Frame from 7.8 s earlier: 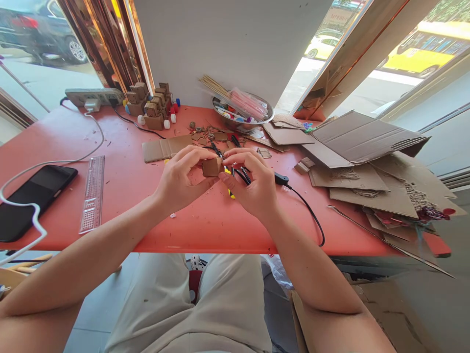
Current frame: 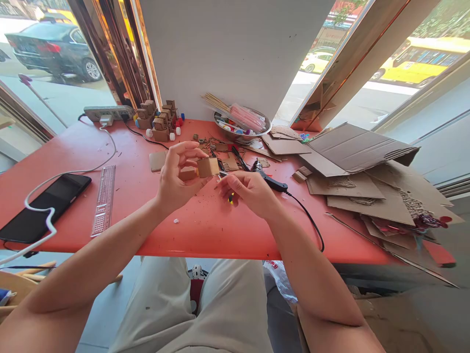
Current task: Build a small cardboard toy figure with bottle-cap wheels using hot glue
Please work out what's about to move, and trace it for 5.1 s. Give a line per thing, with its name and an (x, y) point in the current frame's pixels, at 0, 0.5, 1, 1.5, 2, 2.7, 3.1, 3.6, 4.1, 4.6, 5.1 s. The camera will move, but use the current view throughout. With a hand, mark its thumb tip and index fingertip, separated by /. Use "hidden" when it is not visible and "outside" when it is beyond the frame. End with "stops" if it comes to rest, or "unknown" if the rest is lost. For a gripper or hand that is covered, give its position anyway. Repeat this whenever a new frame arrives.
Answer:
small cardboard box: (209, 168) (216, 182) (217, 181) (219, 180) (215, 178) (215, 176) (215, 176) (214, 177) (193, 155) (194, 159) (185, 153)
left hand: (211, 176)/(197, 148) (204, 181)/(223, 173) (208, 164)/(192, 170) (222, 191)/(215, 167) (219, 182)/(217, 173) (212, 171)/(222, 178) (210, 169)/(222, 178) (209, 170)/(221, 171) (189, 145)/(198, 142) (191, 150)/(198, 150) (178, 143)/(186, 143)
right hand: (215, 173)/(218, 190) (212, 171)/(218, 188) (210, 188)/(222, 180) (212, 189)/(220, 180) (204, 190)/(214, 180) (214, 181)/(213, 171) (216, 180)/(214, 172) (214, 183)/(217, 172) (265, 176)/(259, 172) (275, 184)/(265, 176) (265, 184)/(260, 175)

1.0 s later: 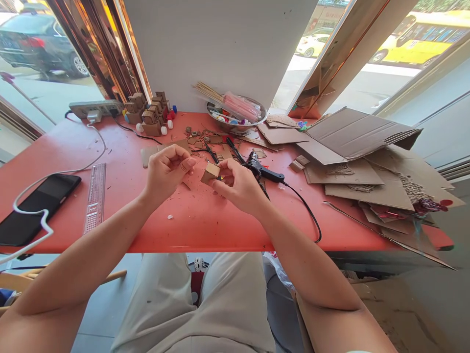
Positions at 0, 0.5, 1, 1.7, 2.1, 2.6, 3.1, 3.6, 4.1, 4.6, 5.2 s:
small cardboard box: (211, 175) (212, 173) (208, 172) (207, 170) (207, 169) (206, 170) (185, 148) (186, 153) (176, 147) (180, 152) (185, 156)
black hot glue gun: (260, 170) (260, 170) (260, 170) (260, 170) (260, 170) (260, 170) (256, 166) (258, 169) (261, 167) (253, 147) (239, 159)
left hand: (198, 157)/(184, 164) (214, 184)/(208, 160) (210, 176)/(210, 166) (202, 163)/(215, 172) (200, 162)/(215, 171) (199, 163)/(214, 164) (179, 139)/(189, 135) (181, 144)/(190, 143) (167, 137)/(176, 136) (168, 146)/(181, 149) (177, 148)/(186, 152)
right hand: (204, 182)/(215, 173) (206, 183)/(214, 174) (197, 185)/(208, 174) (206, 175)/(205, 164) (208, 173)/(206, 166) (206, 176)/(209, 165) (261, 167)/(255, 163) (271, 175)/(261, 167) (262, 175)/(257, 167) (238, 153)/(229, 168) (237, 155)/(219, 183)

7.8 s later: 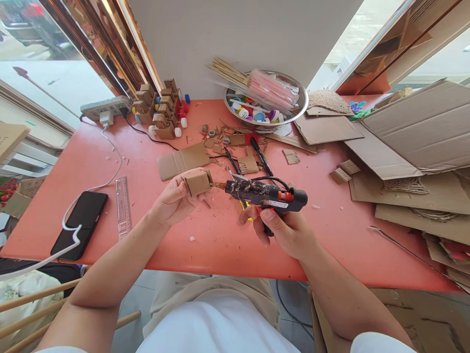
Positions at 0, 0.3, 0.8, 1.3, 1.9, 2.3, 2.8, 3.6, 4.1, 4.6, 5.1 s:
small cardboard box: (199, 182) (197, 182) (196, 178) (200, 181) (219, 199) (222, 200) (223, 200) (214, 194) (207, 185) (209, 186) (210, 188)
black hot glue gun: (266, 194) (265, 196) (286, 187) (289, 181) (292, 185) stops
left hand: (187, 182)/(200, 168) (192, 176)/(199, 163) (189, 169)/(200, 164) (194, 169)/(203, 171) (219, 191)/(224, 189) (224, 200)/(231, 196) (225, 199)/(228, 196) (203, 195)/(216, 188) (206, 178)/(210, 180) (207, 182)/(212, 180) (210, 178)/(209, 182)
right hand: (260, 208)/(253, 219) (260, 209)/(254, 220) (269, 194)/(260, 203) (287, 190)/(284, 175) (225, 209)/(220, 186) (226, 208)/(221, 192) (229, 209)/(226, 195) (216, 203)/(212, 188) (206, 194)/(203, 180) (214, 196)/(207, 176) (212, 196)/(208, 181)

